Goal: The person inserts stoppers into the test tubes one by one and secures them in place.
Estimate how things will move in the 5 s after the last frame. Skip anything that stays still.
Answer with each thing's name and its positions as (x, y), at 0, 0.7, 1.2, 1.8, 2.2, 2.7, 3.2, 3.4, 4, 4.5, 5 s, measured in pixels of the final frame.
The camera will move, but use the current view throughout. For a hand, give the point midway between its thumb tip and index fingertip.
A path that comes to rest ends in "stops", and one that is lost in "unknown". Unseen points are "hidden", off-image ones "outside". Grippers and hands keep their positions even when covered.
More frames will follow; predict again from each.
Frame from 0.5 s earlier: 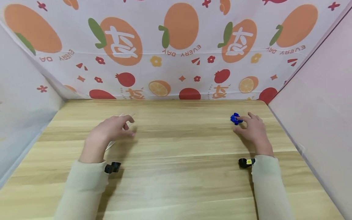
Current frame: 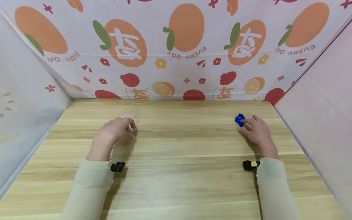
clear test tube: hidden hidden (128, 139) (131, 135) (133, 136) (151, 135) (170, 142) (172, 144) (173, 145) (182, 148) (185, 141)
blue stopper: (241, 124) (241, 127) (240, 127) (240, 123) (237, 120) (225, 117) (210, 122) (206, 123) (195, 127) (195, 123) (196, 118)
blue stopper: hidden (234, 124) (220, 108) stops
left hand: (125, 134) (119, 137) (121, 139) (124, 134) (131, 133) (152, 132) (168, 137) (171, 137) (174, 139) (179, 137) (181, 139)
right hand: (232, 126) (231, 128) (231, 129) (230, 125) (227, 121) (214, 118) (199, 123) (195, 123) (184, 127) (183, 123) (186, 116)

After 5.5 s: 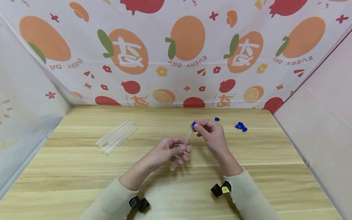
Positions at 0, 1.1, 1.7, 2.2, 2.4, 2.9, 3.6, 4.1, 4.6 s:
blue stopper: (194, 125) (191, 130) (196, 125) (193, 124) (186, 121) (181, 126) (180, 132) stops
left hand: (180, 146) (177, 148) (182, 148) (180, 146) (174, 142) (170, 143) (169, 145) (167, 144) (137, 122)
right hand: (185, 125) (182, 133) (186, 126) (184, 125) (183, 125) (175, 138) (175, 142) (176, 141) (191, 125)

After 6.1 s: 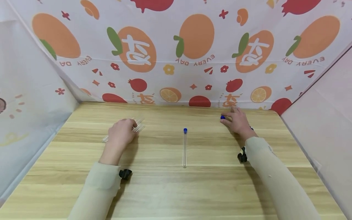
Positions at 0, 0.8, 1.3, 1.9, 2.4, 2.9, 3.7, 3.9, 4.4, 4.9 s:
clear test tube: hidden (134, 138) (135, 137) (146, 136) (157, 136) (167, 140) (179, 147) stops
blue stopper: (223, 117) (223, 117) (223, 116) (221, 114) (216, 113) (214, 120) (197, 124) stops
left hand: (127, 130) (128, 133) (128, 132) (143, 130) (151, 128) (163, 132) (177, 140) stops
right hand: (213, 117) (213, 118) (214, 118) (212, 115) (206, 114) (203, 119) (188, 124) (187, 125) (187, 122) (188, 122)

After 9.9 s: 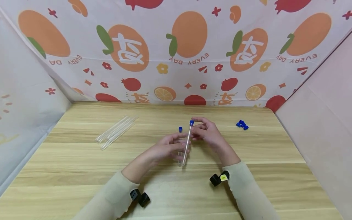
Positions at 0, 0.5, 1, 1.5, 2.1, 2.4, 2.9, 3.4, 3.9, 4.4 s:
clear test tube: (188, 145) (191, 148) (193, 148) stops
blue stopper: (191, 123) (194, 127) (195, 128) (193, 130) stops
right hand: (182, 124) (184, 130) (186, 132) (185, 135) (184, 137) (185, 136) (195, 128) (215, 118) (220, 120) (225, 120)

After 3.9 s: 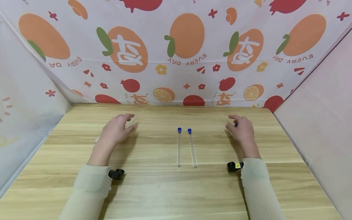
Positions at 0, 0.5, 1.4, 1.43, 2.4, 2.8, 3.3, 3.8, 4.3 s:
clear test tube: hidden hidden (119, 136) (119, 136) (122, 139) (126, 133) (137, 127) (150, 131) (162, 137)
blue stopper: hidden hidden (237, 124) (237, 124) (238, 126) (232, 124) (219, 119) (207, 121) (202, 122)
left hand: (125, 120) (118, 126) (120, 128) (120, 128) (118, 132) (121, 128) (136, 120) (147, 119) (157, 127)
right hand: (219, 120) (224, 120) (227, 124) (227, 124) (226, 126) (221, 123) (209, 119) (195, 121) (190, 122)

